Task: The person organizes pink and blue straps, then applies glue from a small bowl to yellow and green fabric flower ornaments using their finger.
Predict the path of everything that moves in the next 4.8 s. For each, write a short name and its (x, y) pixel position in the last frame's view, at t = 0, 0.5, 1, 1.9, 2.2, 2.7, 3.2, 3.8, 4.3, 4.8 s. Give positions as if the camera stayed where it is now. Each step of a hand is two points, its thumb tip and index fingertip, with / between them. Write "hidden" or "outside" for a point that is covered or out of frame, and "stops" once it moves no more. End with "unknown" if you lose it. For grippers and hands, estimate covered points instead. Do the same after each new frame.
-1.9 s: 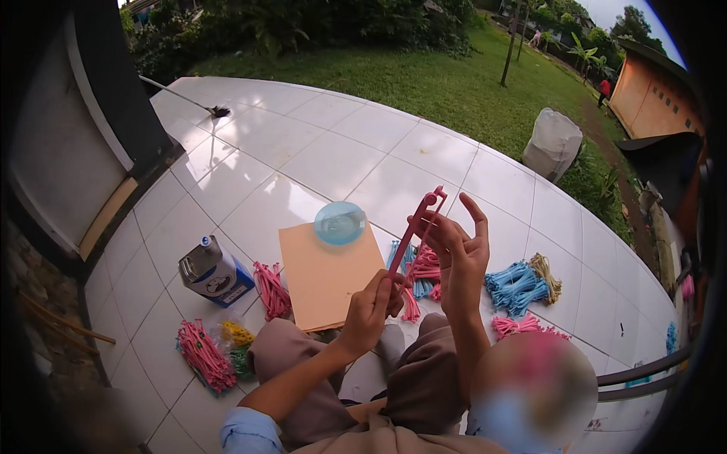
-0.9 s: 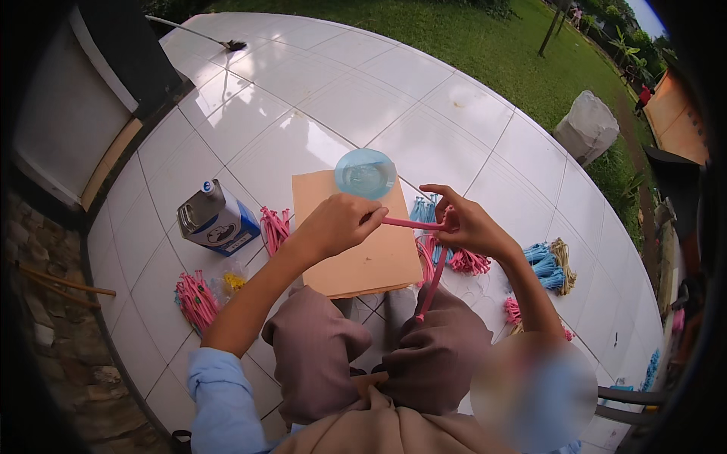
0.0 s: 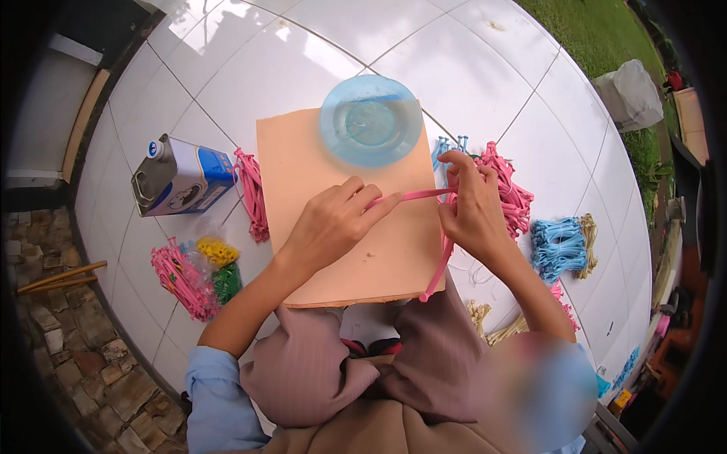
pair of pink sandal straps: (446, 194) (430, 187) (439, 187) (440, 187) (438, 186) (431, 184) (435, 185) (432, 185) (436, 185) (438, 186)
left hand: (368, 215)/(398, 191) (353, 218)/(381, 191) (363, 213)/(389, 191) (362, 211)/(387, 186) (362, 212)/(387, 187) (363, 214)/(386, 188) (369, 218)/(394, 189) (374, 224)/(397, 193) (372, 222)/(395, 192) (374, 220)/(391, 191)
right hand: (449, 205)/(439, 158) (435, 228)/(441, 170) (431, 203)/(453, 161) (437, 206)/(454, 170) (435, 207)/(442, 186) (438, 209)/(409, 185) (438, 212)/(424, 187) (391, 143)/(377, 126) (430, 156)/(412, 140) (437, 204)/(419, 186)

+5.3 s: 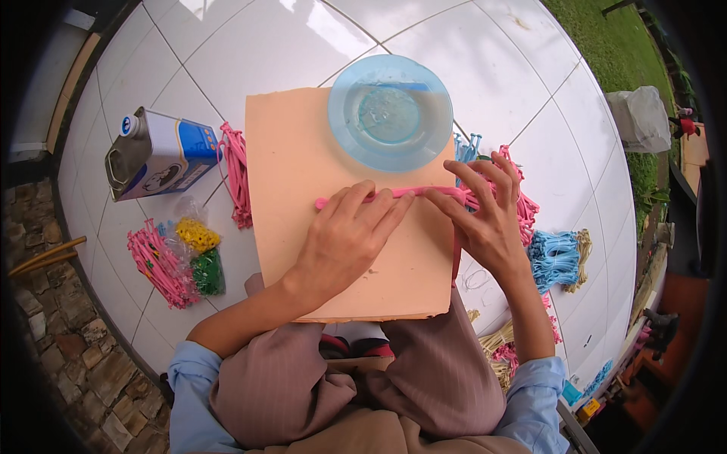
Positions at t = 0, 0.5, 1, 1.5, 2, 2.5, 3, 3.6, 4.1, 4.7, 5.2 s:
pair of pink sandal straps: (458, 195) (456, 194) (458, 195) (533, 282) outside outside (502, 424) (489, 256) (458, 207) (458, 198) (454, 199)
left hand: (378, 223)/(400, 195) (373, 219)/(396, 195) (372, 214)/(394, 193) (415, 258)/(432, 256) outside outside (474, 425)/(489, 399) (367, 241)/(373, 228) (337, 222)/(380, 215) (338, 219)/(384, 207) (339, 220)/(386, 202)
right hand: (453, 211)/(436, 194) (458, 208)/(434, 191) (467, 201)/(468, 171) (537, 283)/(574, 269) unknown

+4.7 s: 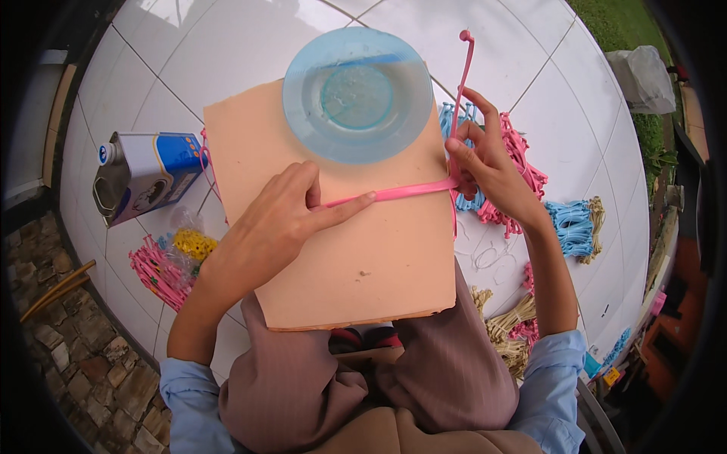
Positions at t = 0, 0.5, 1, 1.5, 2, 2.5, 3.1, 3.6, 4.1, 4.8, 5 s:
pair of pink sandal straps: (452, 182) (448, 183) (448, 175) (446, 174) (449, 185) (598, 392) (46, 337) (212, 157) hidden hidden hidden
pair of pink sandal straps: hidden hidden hidden hidden hidden hidden hidden hidden hidden (522, 235) (615, 299)
right hand: (447, 143)/(458, 99) (455, 166)/(465, 135) (456, 189)/(419, 186) (457, 184)/(420, 181) (456, 174)/(456, 140) unknown

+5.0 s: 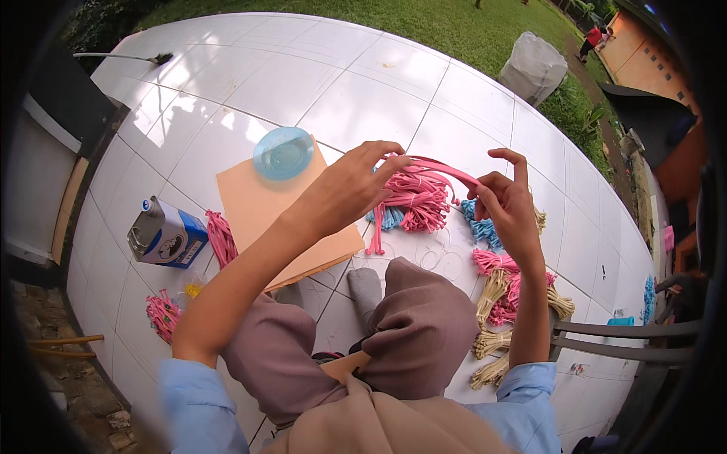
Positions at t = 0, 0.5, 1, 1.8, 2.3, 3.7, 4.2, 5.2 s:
pair of pink sandal straps: (443, 169) (382, 160) (352, 139) (408, 183) (399, 178) (418, 161) (345, 188) (343, 184)
left hand: (388, 187)/(400, 166) (346, 175)/(346, 164) (350, 145)/(345, 161) (404, 190)/(389, 183) (403, 190)/(389, 191) (290, 148)/(284, 146) (279, 221)/(275, 213) (290, 227)/(300, 212)
right hand: (478, 187)/(487, 160) (440, 163)/(447, 130) (425, 145)/(439, 116) (494, 134)/(468, 107) (466, 155)/(453, 107) (434, 141)/(452, 92) (355, 172)/(360, 133) (338, 169)/(356, 136)

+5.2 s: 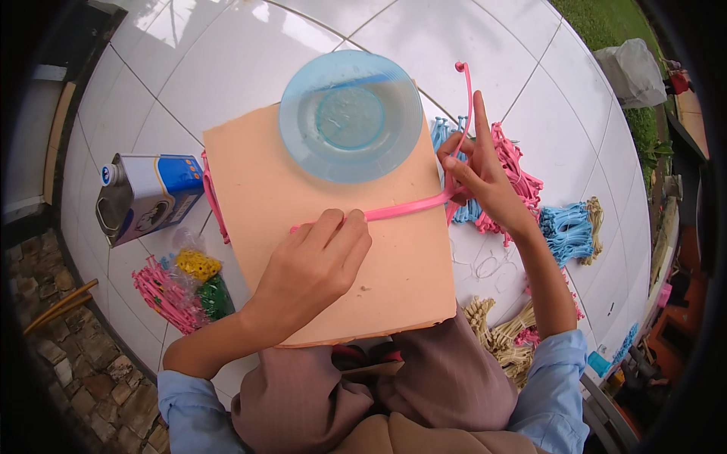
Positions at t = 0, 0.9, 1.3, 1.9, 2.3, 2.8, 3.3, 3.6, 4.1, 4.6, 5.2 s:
pair of pink sandal straps: (446, 195) (445, 196) (446, 200) (436, 201) (437, 202) (448, 196) (446, 199) (498, 254) hidden (616, 389) (591, 416)
left hand: (339, 250)/(359, 227) (347, 249)/(383, 208) (349, 250)/(383, 209) (356, 249)/(390, 210) (359, 249)/(394, 211) (356, 250)/(393, 212) (362, 227)/(381, 206) (403, 240)/(407, 243) outside (591, 394)/(583, 368) (572, 390)/(548, 369)
right hand: (442, 161)/(474, 99) (464, 197)/(418, 206) (456, 197)/(430, 184) (428, 124)/(358, 117) (432, 126)/(365, 120) (458, 206)/(427, 205) (444, 173)/(460, 140) (510, 231)/(545, 183) unknown

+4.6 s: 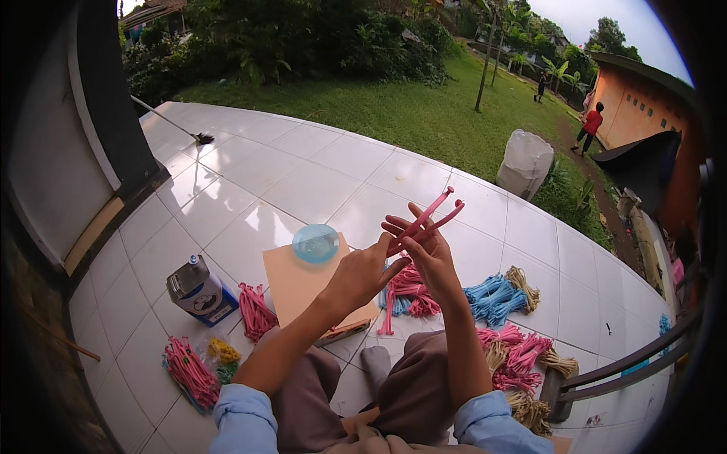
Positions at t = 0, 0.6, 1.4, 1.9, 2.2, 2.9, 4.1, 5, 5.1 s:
pair of pink sandal straps: (400, 242) (405, 257) (405, 248) (368, 259) (364, 259) (360, 269) (358, 270) (263, 236) (231, 232)
left hand: (397, 253)/(384, 249) (397, 263)/(392, 271) (357, 208)/(366, 199) (340, 267)/(344, 258) (330, 275)/(332, 270) (323, 288)/(331, 276) (325, 289)/(330, 278) (248, 270)/(217, 205) (246, 272)/(222, 212)
right hand: (404, 238)/(409, 203) (457, 221)/(444, 192) (392, 246)/(394, 244) (373, 280)/(355, 260) (366, 271)/(358, 249) (363, 283)/(363, 264) (362, 281)/(354, 257) (248, 192)/(246, 135) (209, 188)/(210, 139)

